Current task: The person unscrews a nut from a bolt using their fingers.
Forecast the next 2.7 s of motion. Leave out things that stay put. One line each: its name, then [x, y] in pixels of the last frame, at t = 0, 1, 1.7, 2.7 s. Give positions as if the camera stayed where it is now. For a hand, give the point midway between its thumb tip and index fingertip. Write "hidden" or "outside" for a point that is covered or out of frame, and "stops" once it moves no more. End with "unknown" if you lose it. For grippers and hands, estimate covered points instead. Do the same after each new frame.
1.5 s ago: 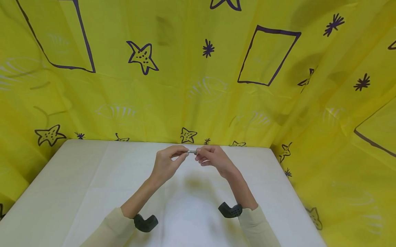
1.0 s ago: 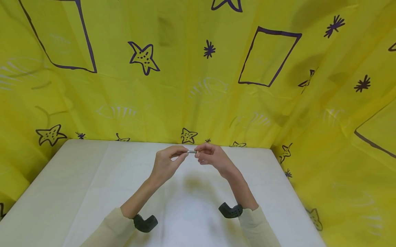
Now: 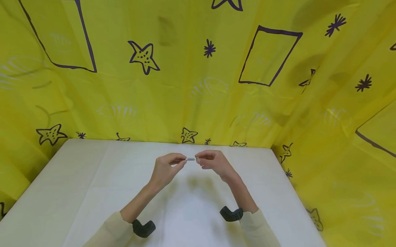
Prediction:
silver metal bolt: [189, 159] [188, 169] [184, 174] [185, 178]
small metal nut: [196, 159] [198, 168] [198, 174] [197, 179]
left hand: [189, 161] [188, 171] [185, 176] [185, 179]
right hand: [199, 159] [200, 168] [200, 175] [200, 180]

